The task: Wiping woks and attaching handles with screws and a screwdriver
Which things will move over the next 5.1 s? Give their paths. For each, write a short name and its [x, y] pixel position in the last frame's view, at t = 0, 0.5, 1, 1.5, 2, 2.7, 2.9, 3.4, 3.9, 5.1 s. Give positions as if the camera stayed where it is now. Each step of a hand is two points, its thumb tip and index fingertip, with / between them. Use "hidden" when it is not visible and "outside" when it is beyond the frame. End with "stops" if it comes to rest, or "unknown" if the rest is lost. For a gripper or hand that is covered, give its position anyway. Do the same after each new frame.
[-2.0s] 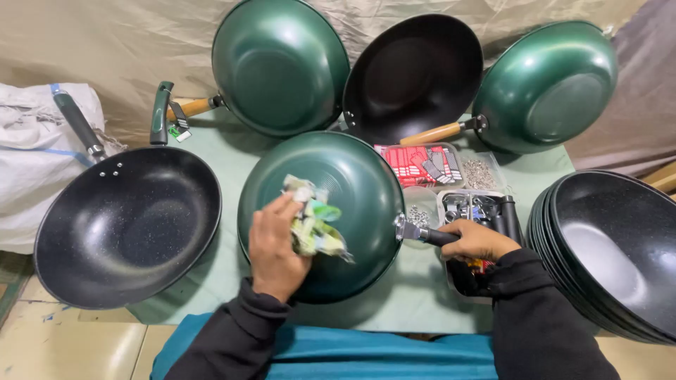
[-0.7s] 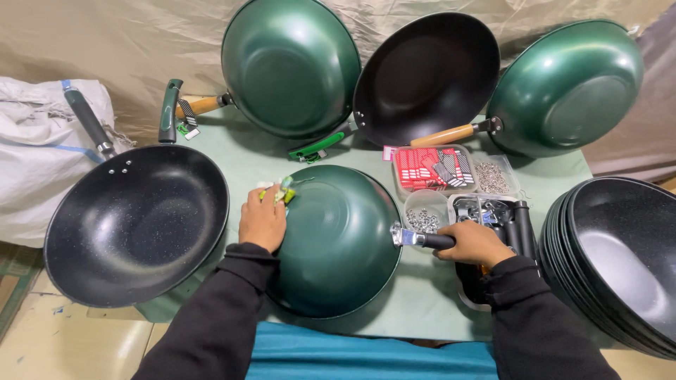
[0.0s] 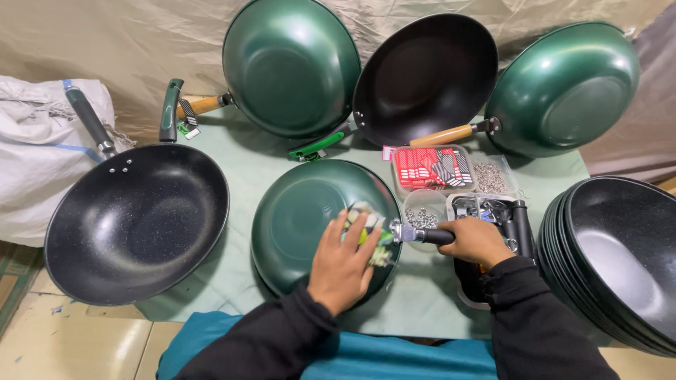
green wok with black handle: [325, 232] [327, 227] [332, 228] [328, 225] [326, 216] [325, 214] [325, 214] [332, 220] [331, 222] [330, 213]
green and white patterned cloth: [369, 232] [381, 170] [303, 156] [254, 209] [327, 265] [398, 188] [394, 169] [321, 140] [259, 188] [392, 183]
left hand: [373, 260]/[380, 229] [381, 177]/[375, 167] [305, 160]/[301, 160] [257, 215]/[248, 214] [343, 295]/[318, 258] [397, 196]/[397, 179] [389, 169]/[384, 158] [319, 142]/[316, 144] [256, 189]/[256, 195] [401, 202]/[403, 188]
right hand: [439, 250]/[436, 235] [443, 242]/[439, 225] [442, 243]/[438, 228] [439, 242]/[437, 228] [442, 239]/[437, 232] [443, 234]/[440, 221] stops

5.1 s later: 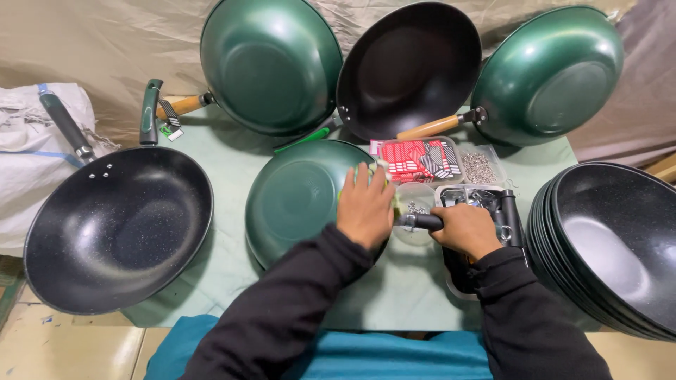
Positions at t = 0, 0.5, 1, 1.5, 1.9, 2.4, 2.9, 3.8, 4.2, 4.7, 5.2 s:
green and white patterned cloth: [378, 182] [334, 141] [256, 188] [325, 241] [395, 222] [391, 228] [408, 235] [407, 227] [410, 230] [489, 237] [478, 236]
left hand: [388, 201]/[390, 187] [331, 143]/[328, 141] [256, 195]/[249, 194] [326, 269]/[324, 230] [390, 236]/[414, 211] [405, 236]/[413, 218] [406, 212]/[408, 208] [413, 220]/[417, 218] [411, 214]/[418, 212] [486, 227]/[494, 208] [469, 232]/[491, 206]
right hand: [435, 230]/[432, 217] [437, 232]/[432, 220] [434, 234]/[431, 222] [439, 237]/[436, 232] [434, 236]/[436, 226] [434, 238]/[437, 232] [431, 239]/[432, 228] [446, 242]/[463, 226] [502, 209]/[496, 213] [507, 204]/[497, 210] [516, 206]/[500, 209]

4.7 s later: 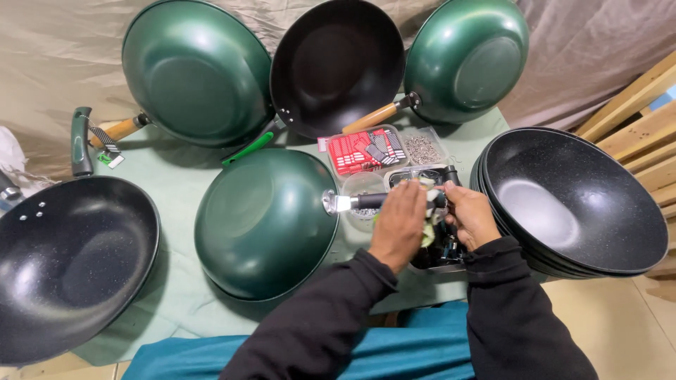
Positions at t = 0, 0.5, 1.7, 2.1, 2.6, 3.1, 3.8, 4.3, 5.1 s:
green and white patterned cloth: [425, 215] [416, 217] [447, 204] [379, 214] [397, 214] [443, 209] [349, 208] [422, 208] [369, 209]
left hand: [421, 207]/[424, 188] [408, 214]/[423, 187] [453, 202]/[456, 189] [380, 211]/[393, 189] [399, 211]/[409, 188] [443, 203]/[452, 186] [359, 208]/[366, 190] [453, 209]/[460, 187] [366, 204]/[375, 187]
right hand: [444, 182]/[437, 189] [449, 182]/[437, 188] [478, 174]/[441, 188] [467, 180]/[434, 187] [471, 180]/[435, 187] [478, 173]/[435, 182] [475, 179]/[436, 184] [479, 176]/[442, 182] [437, 185]/[435, 182]

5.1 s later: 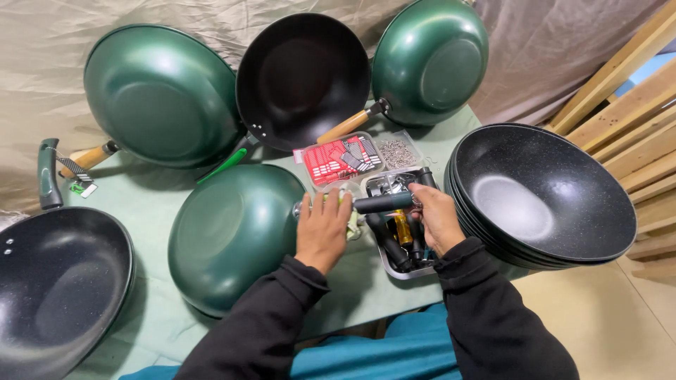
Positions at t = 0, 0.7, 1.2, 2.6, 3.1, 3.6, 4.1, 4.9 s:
green and white patterned cloth: [343, 216] [316, 227] [393, 213] [376, 217] [407, 211] [325, 222] [320, 248] [357, 211]
left hand: [340, 212]/[347, 194] [314, 223]/[319, 209] [389, 205]/[390, 187] [371, 212]/[377, 191] [412, 213]/[419, 191] [316, 216]/[323, 197] [318, 241]/[323, 229] [366, 205]/[354, 197]
right hand: [412, 186]/[410, 184] [412, 191]/[406, 186] [428, 178]/[407, 184] [442, 179]/[408, 187] [445, 178]/[413, 188] [416, 192]/[412, 187] [418, 192]/[412, 188] [426, 184]/[413, 186]

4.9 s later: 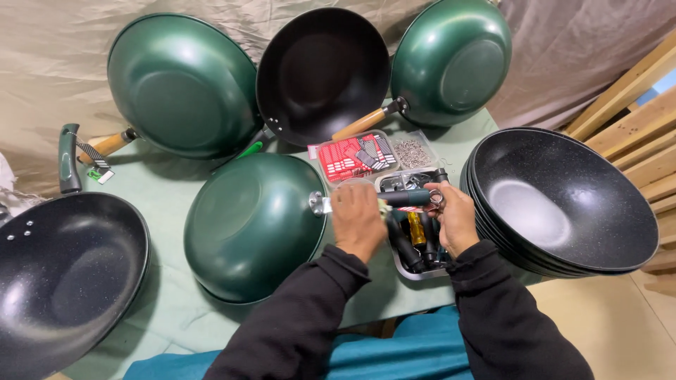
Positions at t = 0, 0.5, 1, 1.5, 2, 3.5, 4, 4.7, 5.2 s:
green wok with black handle: [256, 228] [252, 228] [252, 230] [251, 228] [250, 227] [253, 226] [250, 228] [250, 231] [239, 208]
green and white patterned cloth: [372, 207] [420, 207] [343, 209] [321, 223] [345, 211] [346, 214] [344, 215] [315, 248] [227, 247]
left hand: [381, 201]/[369, 192] [434, 207]/[437, 189] [350, 207]/[352, 193] [334, 225]/[339, 203] [344, 213]/[346, 192] [337, 201]/[340, 196] [334, 204]/[337, 205] [317, 241]/[323, 230] [225, 243]/[230, 221]
right hand: [441, 183]/[427, 184] [457, 177]/[426, 185] [425, 193]/[421, 188] [427, 191]/[421, 187] [428, 190]/[421, 185] [442, 185]/[425, 188] [401, 207]/[412, 177] [370, 224]/[381, 202] [376, 225]/[387, 214]

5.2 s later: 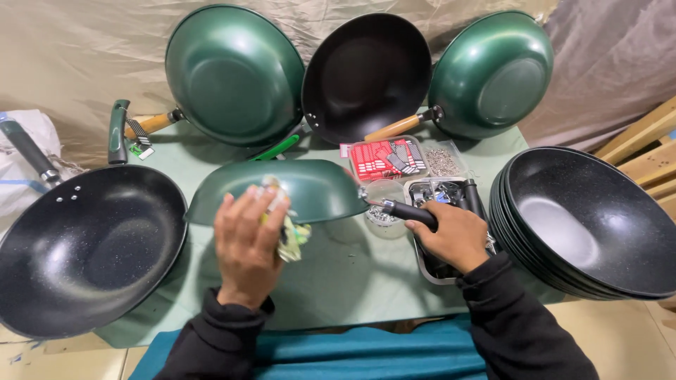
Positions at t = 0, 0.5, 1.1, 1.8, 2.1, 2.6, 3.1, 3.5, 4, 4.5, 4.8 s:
green wok with black handle: [279, 193] [288, 160] [283, 126] [286, 187] [293, 227] [304, 249] [305, 245] [302, 241] [308, 241] [319, 248] [301, 252]
green and white patterned cloth: [283, 224] [200, 177] [329, 246] [237, 229] [234, 232] [230, 232] [217, 239] [217, 239] [228, 252] [222, 299] [213, 335]
left hand: [281, 220]/[288, 200] [205, 167]/[183, 162] [337, 224]/[335, 231] [239, 217]/[231, 197] [235, 222]/[232, 203] [227, 227]/[229, 199] [213, 234]/[221, 230] [221, 243]/[212, 240] [221, 259]/[226, 262] [240, 272]/[240, 278] [223, 306]/[213, 326]
right hand: [410, 225]/[420, 215] [418, 223]/[423, 225] [396, 242]/[403, 236] [424, 248]/[420, 229] [441, 237]/[433, 230] [419, 199]/[406, 195] [397, 166]/[391, 166] [366, 231]/[393, 215] [376, 258]/[377, 236] [393, 242]/[386, 212] [377, 235]/[376, 213]

